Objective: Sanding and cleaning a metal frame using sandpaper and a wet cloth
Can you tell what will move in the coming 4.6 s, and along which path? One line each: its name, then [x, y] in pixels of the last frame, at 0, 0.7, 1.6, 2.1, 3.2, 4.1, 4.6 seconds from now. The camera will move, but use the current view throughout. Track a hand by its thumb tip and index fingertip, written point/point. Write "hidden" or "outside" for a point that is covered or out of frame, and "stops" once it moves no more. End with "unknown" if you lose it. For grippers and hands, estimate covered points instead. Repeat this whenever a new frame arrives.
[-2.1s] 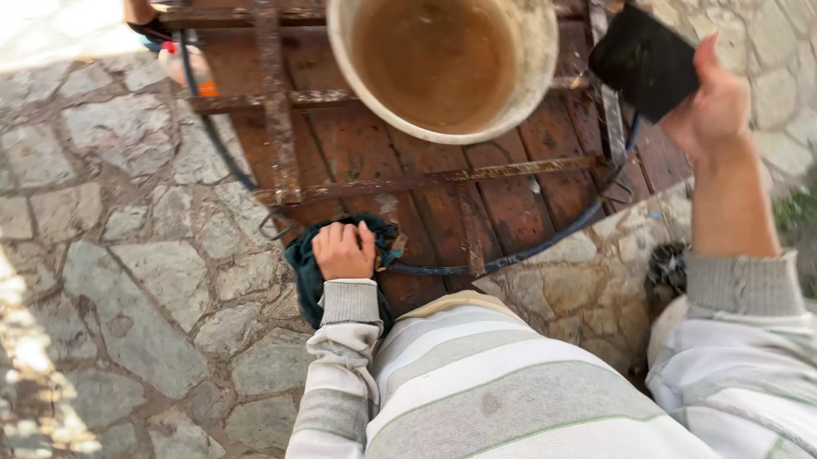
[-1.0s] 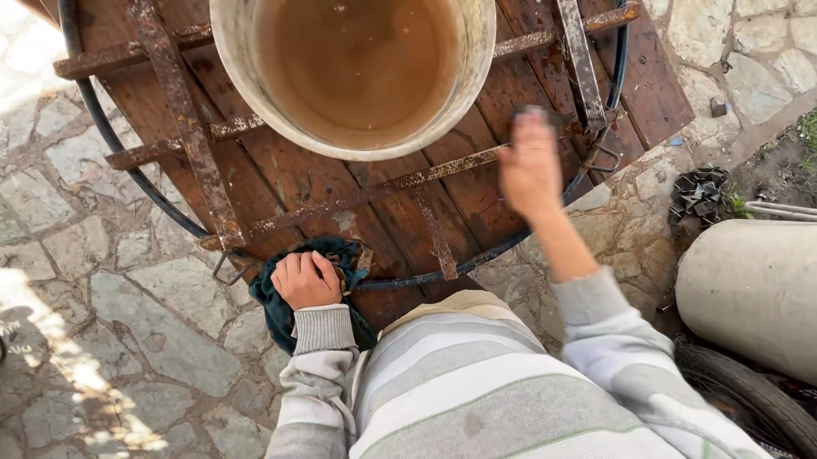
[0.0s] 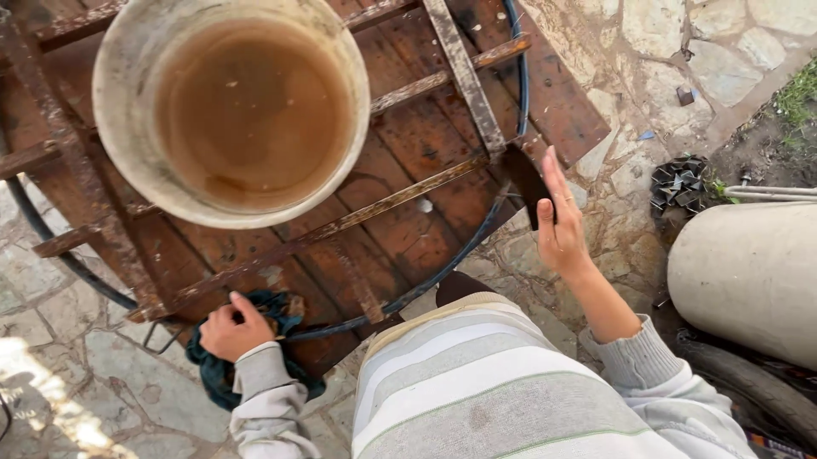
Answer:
black sandpaper sheet: [527, 181] [535, 141] [540, 140] [536, 139] [515, 130] [513, 116] [516, 118]
right hand: [543, 201]/[545, 158] [514, 190]/[512, 150] [521, 189]/[513, 150] [523, 190]/[513, 151] [506, 174]/[508, 141] [492, 204]/[511, 130] [488, 205]/[511, 133]

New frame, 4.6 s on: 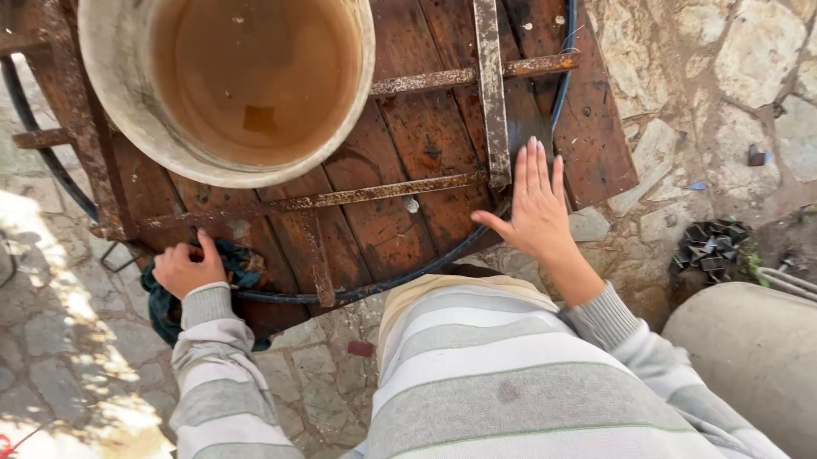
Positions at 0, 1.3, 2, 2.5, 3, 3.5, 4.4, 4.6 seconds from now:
black sandpaper sheet: [530, 138] [545, 128] [533, 144] [531, 147] [530, 150] [530, 148] [539, 153] [534, 143]
right hand: [470, 220]/[521, 151] [478, 211]/[522, 146] [495, 244]/[514, 171] [490, 242]/[513, 171] [484, 247]/[513, 174] [476, 247]/[511, 173] [475, 238]/[512, 170] [489, 230]/[518, 164]

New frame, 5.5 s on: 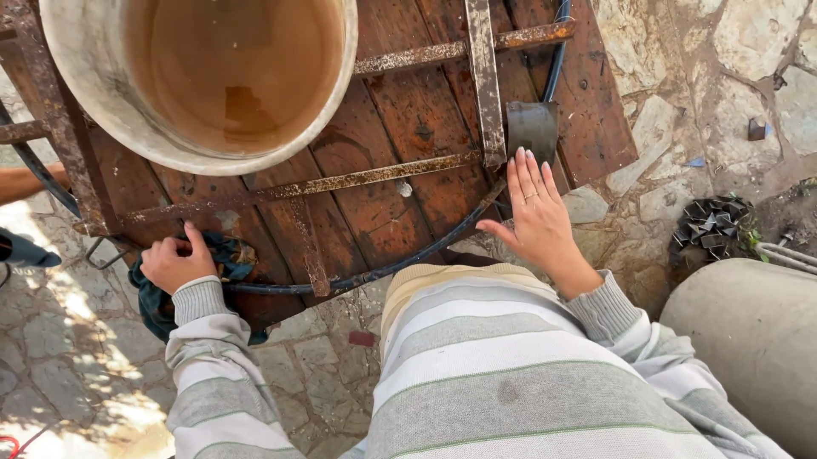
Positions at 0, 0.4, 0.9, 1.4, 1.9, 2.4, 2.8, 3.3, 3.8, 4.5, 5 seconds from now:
black sandpaper sheet: [531, 130] [530, 120] [530, 127] [528, 126] [535, 123] [535, 117] [556, 111] [563, 118] [561, 128] [560, 151] [557, 159]
right hand: [477, 226]/[511, 161] [476, 202]/[510, 138] [475, 216]/[509, 150] [478, 220]/[509, 151] [477, 216]/[514, 147] [475, 209]/[513, 138] [486, 195]/[524, 126] [486, 200]/[526, 126] [482, 201]/[520, 126] [490, 220]/[519, 143] [483, 217]/[515, 147]

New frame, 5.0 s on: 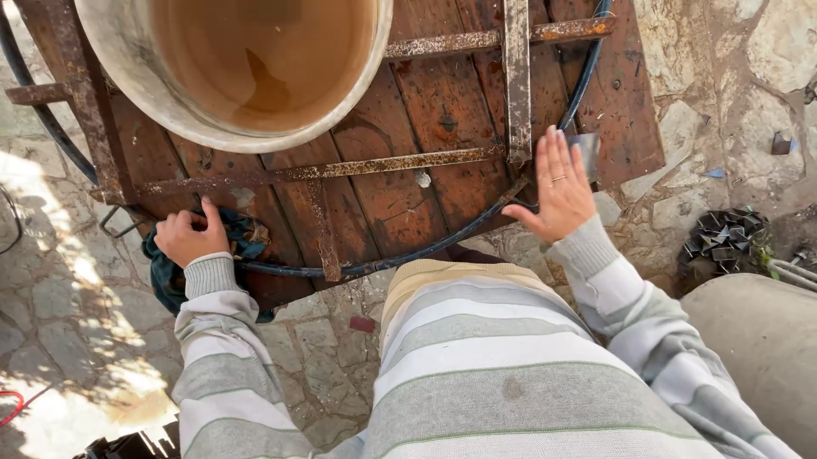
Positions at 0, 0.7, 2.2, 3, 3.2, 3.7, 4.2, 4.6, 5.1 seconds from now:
black sandpaper sheet: [582, 157] [580, 152] [574, 131] [607, 119] [611, 109] [692, 74] [689, 66] outside [300, 21]
stained teal cloth: [203, 256] [207, 255] [205, 252] [203, 289] [251, 335] [566, 174] [546, 173] [537, 183] [535, 178]
left hand: [206, 200]/[204, 227] [208, 200]/[205, 227] [208, 200]/[206, 226] [157, 298]/[165, 295] [189, 365]/[195, 358] [588, 152]/[601, 124] [562, 154]/[561, 131] [568, 163]/[566, 136] [576, 167]/[570, 133]
right hand: [500, 211]/[539, 141] [492, 204]/[536, 128] [549, 187]/[594, 143] [618, 143]/[638, 105] [627, 135]/[633, 95] [719, 90]/[717, 60] [737, 76]/[721, 44] outside [310, 44]/outside

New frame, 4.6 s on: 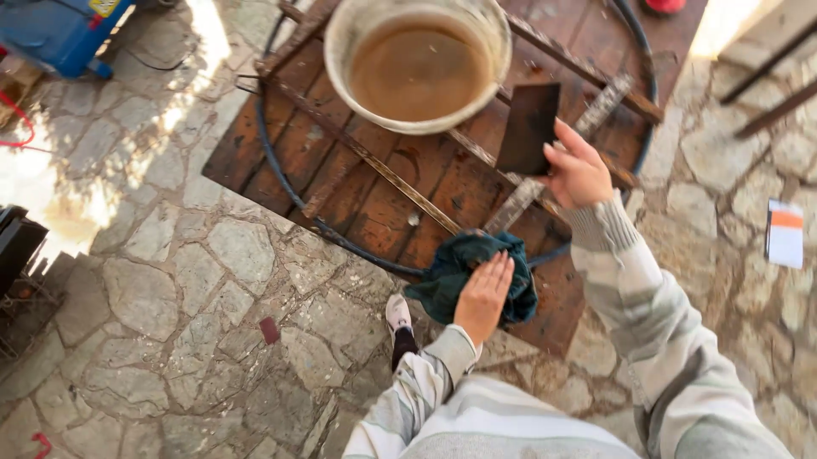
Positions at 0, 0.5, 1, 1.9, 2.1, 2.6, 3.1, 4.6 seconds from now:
black sandpaper sheet: [529, 129] [435, 85] [441, 91] [456, 19] [441, 71] [461, 36] [593, 125] [619, 276]
stained teal cloth: [475, 275] [479, 284] [488, 287] [489, 287] [485, 284] stops
left hand: [503, 282]/[514, 260] [508, 298]/[520, 269] [511, 307]/[528, 281] [506, 309]/[526, 281] [505, 306]/[524, 278] [508, 302]/[526, 279] [499, 307]/[512, 285] [505, 283]/[518, 266]
right hand: [546, 147]/[549, 119] [428, 96]/[432, 58] [457, 110]/[445, 71] [474, 5]/[462, 6] [464, 76]/[456, 69] [482, 30]/[461, 26] [604, 150]/[608, 126] [628, 301]/[630, 278]

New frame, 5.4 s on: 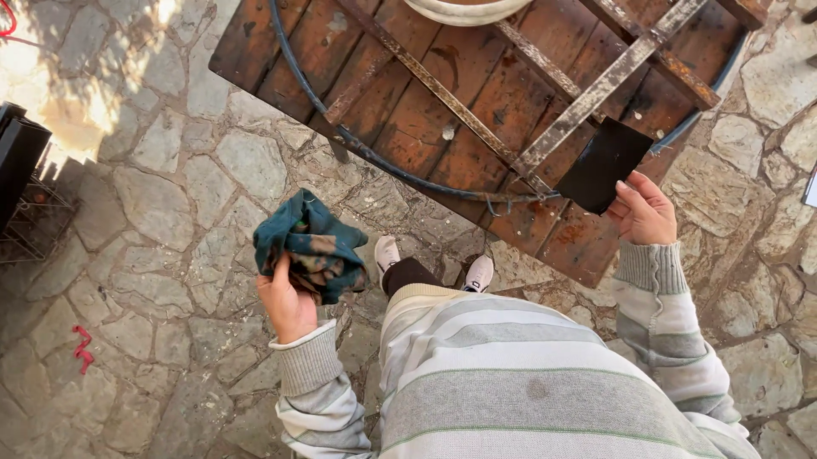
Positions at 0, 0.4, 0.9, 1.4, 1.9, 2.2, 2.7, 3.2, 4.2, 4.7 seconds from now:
black sandpaper sheet: [604, 166] [502, 107] [438, 91] [461, 92] [417, 66] [377, 37] [391, 34] [378, 1] [374, 12] outside
stained teal cloth: [310, 246] [287, 223] [200, 142] [184, 75] outside outside outside outside outside outside
left hand: [286, 250]/[280, 240] [252, 218]/[248, 212] [193, 131]/[187, 123] [151, 49]/[150, 47] outside outside outside [115, 139]/[106, 151] outside outside
right hand: [619, 185]/[622, 173] [521, 118]/[518, 95] [449, 115]/[449, 87] [448, 101]/[469, 92] [396, 68]/[420, 64] [358, 41]/[380, 27] [365, 37]/[394, 35] outside [361, 6]/[386, 5] outside

